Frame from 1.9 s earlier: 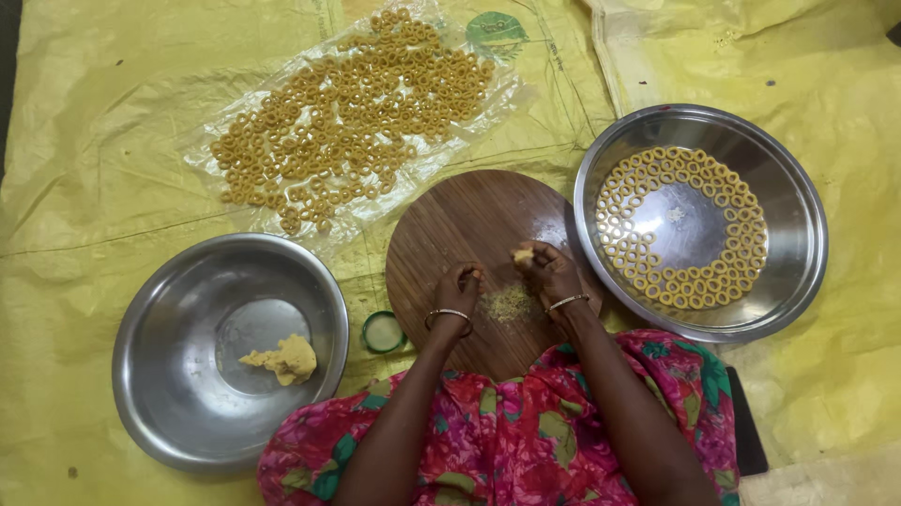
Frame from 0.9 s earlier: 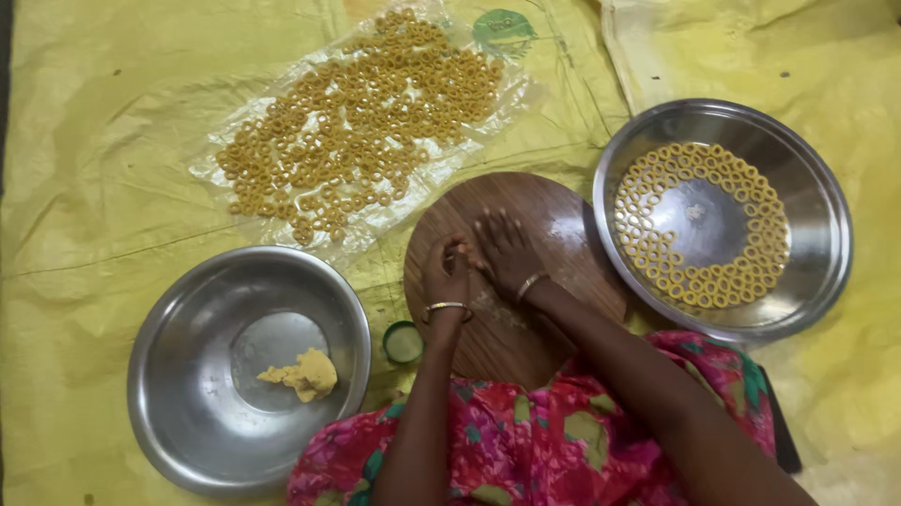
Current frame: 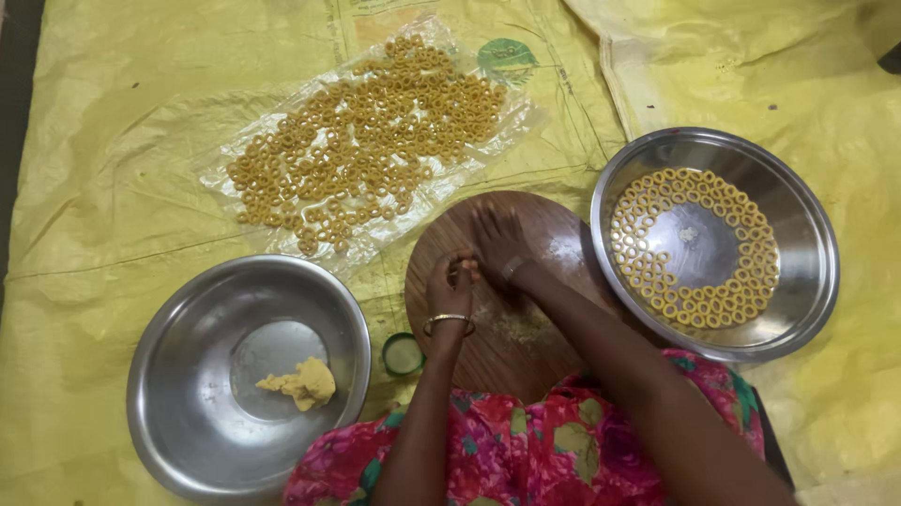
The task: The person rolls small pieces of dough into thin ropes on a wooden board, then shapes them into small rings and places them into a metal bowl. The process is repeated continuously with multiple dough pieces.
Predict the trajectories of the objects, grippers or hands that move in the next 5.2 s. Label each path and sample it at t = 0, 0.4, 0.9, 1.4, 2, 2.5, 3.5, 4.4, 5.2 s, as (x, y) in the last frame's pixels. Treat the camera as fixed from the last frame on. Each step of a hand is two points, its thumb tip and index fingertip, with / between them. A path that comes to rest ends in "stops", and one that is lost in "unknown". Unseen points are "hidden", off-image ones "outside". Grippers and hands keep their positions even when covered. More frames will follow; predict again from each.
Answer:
small yellow dough piece: hidden hidden hidden (526, 282) (524, 268) hidden hidden hidden (512, 267)
left hand: (465, 264)/(467, 255) (464, 265)/(467, 258) (471, 262)/(473, 257) (476, 258)/(477, 251) (483, 257)/(483, 251) (575, 311)/(582, 299) (568, 384)/(592, 341) (506, 324)/(495, 294) (485, 330)/(458, 304)
right hand: (474, 261)/(479, 216) (496, 321)/(493, 278) (460, 247)/(470, 202) (499, 316)/(489, 290) (523, 300)/(524, 265) (511, 288)/(514, 247) (521, 295)/(522, 255) (500, 267)/(500, 229) (526, 273)/(523, 267)

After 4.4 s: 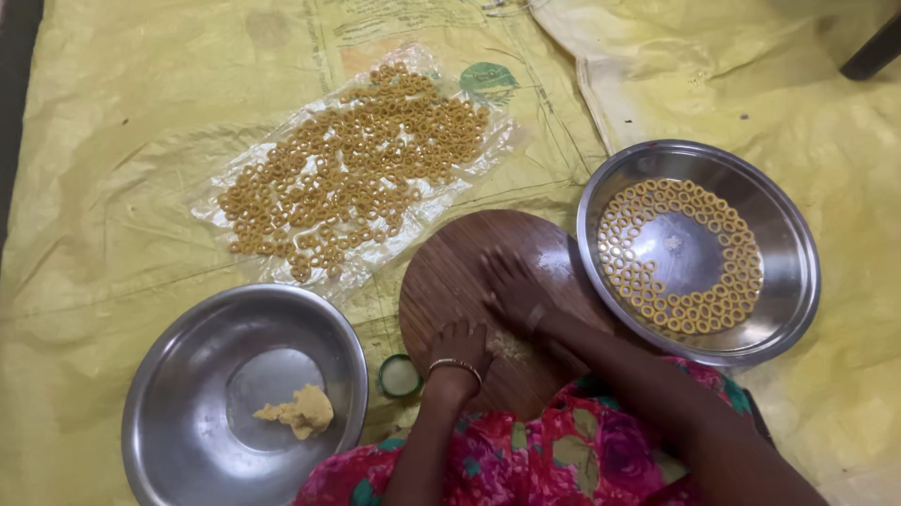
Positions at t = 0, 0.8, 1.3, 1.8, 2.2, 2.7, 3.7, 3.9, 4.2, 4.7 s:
small yellow dough piece: hidden (497, 297) (519, 304) (543, 311) hidden hidden (528, 318) hidden hidden hidden
left hand: (492, 356)/(480, 325) (472, 361)/(444, 335) (478, 366)/(448, 341) (477, 365)/(442, 331) (478, 367)/(442, 333) (474, 361)/(442, 328) (477, 369)/(441, 334) (476, 367)/(445, 334) (475, 368)/(447, 335) (480, 369)/(454, 341)
right hand: (485, 296)/(484, 258) (511, 302)/(509, 296) (489, 266)/(494, 227) (513, 360)/(517, 314) (498, 231)/(517, 201) (501, 304)/(498, 292) (496, 370)/(500, 320) (487, 342)/(487, 297) (459, 281)/(474, 240) (477, 312)/(475, 273)

